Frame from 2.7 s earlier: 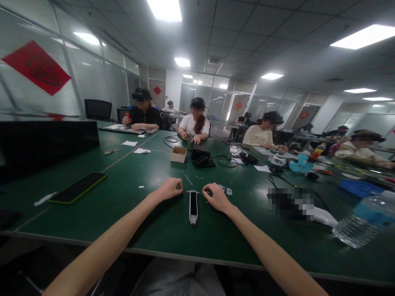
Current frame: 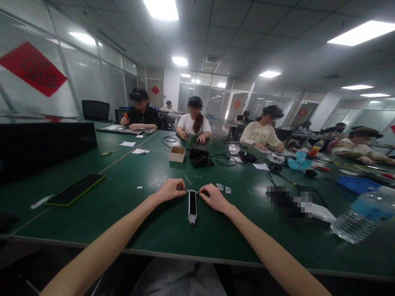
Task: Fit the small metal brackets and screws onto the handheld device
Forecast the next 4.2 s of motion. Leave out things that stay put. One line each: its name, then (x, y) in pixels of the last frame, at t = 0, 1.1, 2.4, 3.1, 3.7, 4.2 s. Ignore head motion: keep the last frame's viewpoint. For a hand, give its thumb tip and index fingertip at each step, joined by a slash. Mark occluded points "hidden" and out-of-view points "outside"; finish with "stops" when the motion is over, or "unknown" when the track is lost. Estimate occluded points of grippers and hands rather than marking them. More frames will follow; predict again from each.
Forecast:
left hand: (185, 193)/(184, 191) (185, 192)/(186, 191) (191, 193)/(193, 192) (193, 194)/(195, 192) (193, 194)/(195, 192) (182, 192)/(183, 191)

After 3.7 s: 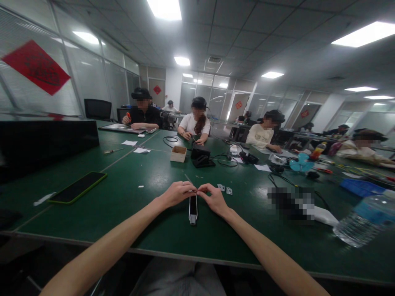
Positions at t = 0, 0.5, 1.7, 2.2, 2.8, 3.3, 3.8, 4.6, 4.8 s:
small metal bracket: (221, 187) (221, 187) (221, 187) (221, 187) (219, 182) (195, 188) (182, 181) (184, 191) (183, 191)
left hand: (195, 194)/(197, 193) (183, 192)/(184, 191) (186, 193)/(187, 192) (186, 193)/(187, 191) (188, 192)/(188, 190) (197, 192)/(192, 194) (183, 181)/(184, 177) (184, 188)/(185, 187) (183, 188)/(184, 186)
right hand: (198, 192)/(198, 192) (202, 192)/(201, 191) (214, 184)/(214, 184) (223, 185)/(224, 184) (224, 181)/(224, 184) (201, 190)/(200, 192) (203, 191)/(202, 191) (202, 193)/(201, 195) (201, 193)/(201, 195)

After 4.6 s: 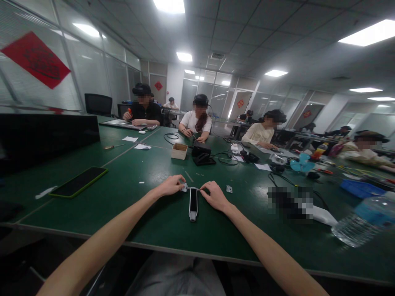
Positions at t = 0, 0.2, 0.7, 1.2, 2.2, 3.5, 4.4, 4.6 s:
small metal bracket: (229, 189) (229, 189) (229, 189) (229, 189) (227, 186) (201, 190) stops
right hand: (202, 191)/(201, 192) (201, 191)/(200, 192) (201, 191)/(200, 192) (203, 189)/(202, 189) (229, 186)/(230, 188) (201, 191)/(203, 194) (198, 194)/(202, 195) (198, 194)/(202, 195)

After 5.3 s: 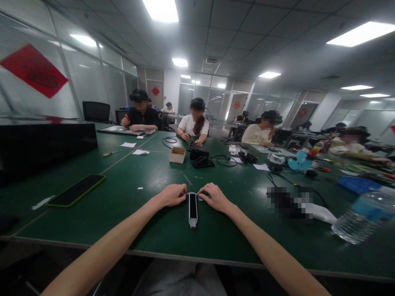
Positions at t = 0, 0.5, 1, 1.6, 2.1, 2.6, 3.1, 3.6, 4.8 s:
left hand: (185, 195)/(185, 194) (184, 195)/(185, 194) (185, 195)/(185, 194) (185, 196)/(185, 194) (185, 195)/(186, 194) (185, 195)/(185, 194) (184, 195)/(185, 194) (188, 191)/(189, 187) (191, 193)/(193, 192)
right hand: (201, 194)/(201, 194) (215, 190)/(213, 189) (210, 191)/(208, 193) (202, 194)/(200, 195) (202, 195)/(199, 195) (204, 195)/(200, 193) (209, 198)/(209, 198) (205, 190)/(204, 193) (198, 195)/(197, 195)

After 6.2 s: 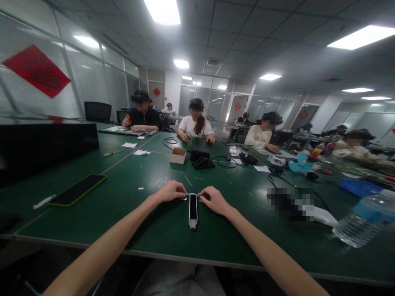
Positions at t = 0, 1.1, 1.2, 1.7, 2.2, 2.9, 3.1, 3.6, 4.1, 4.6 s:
right hand: (201, 197)/(201, 198) (200, 198)/(200, 197) (202, 197)/(202, 196) (211, 199)/(211, 200) (201, 198)/(201, 197) stops

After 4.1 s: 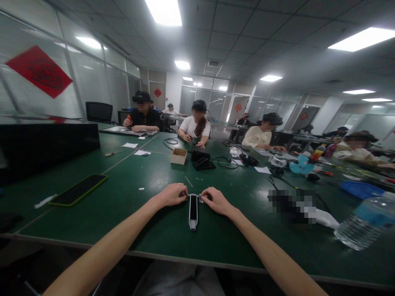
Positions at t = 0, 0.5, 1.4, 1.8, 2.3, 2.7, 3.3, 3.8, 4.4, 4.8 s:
left hand: (185, 197)/(186, 196) (185, 197)/(186, 196) (185, 197)/(186, 196) (185, 197)/(186, 196) (185, 197)/(186, 196) (185, 197)/(185, 196) (185, 197)/(185, 196) (186, 198)/(187, 196) (196, 200)/(196, 196) (195, 196)/(196, 194)
right hand: (203, 198)/(202, 197) (202, 196)/(201, 198) (202, 197)/(202, 197) (203, 198)/(202, 196) (203, 198)/(202, 198) (205, 198)/(202, 197) (219, 192)/(214, 189) (214, 189)/(213, 192) (196, 196)/(197, 197) (198, 194)/(198, 195)

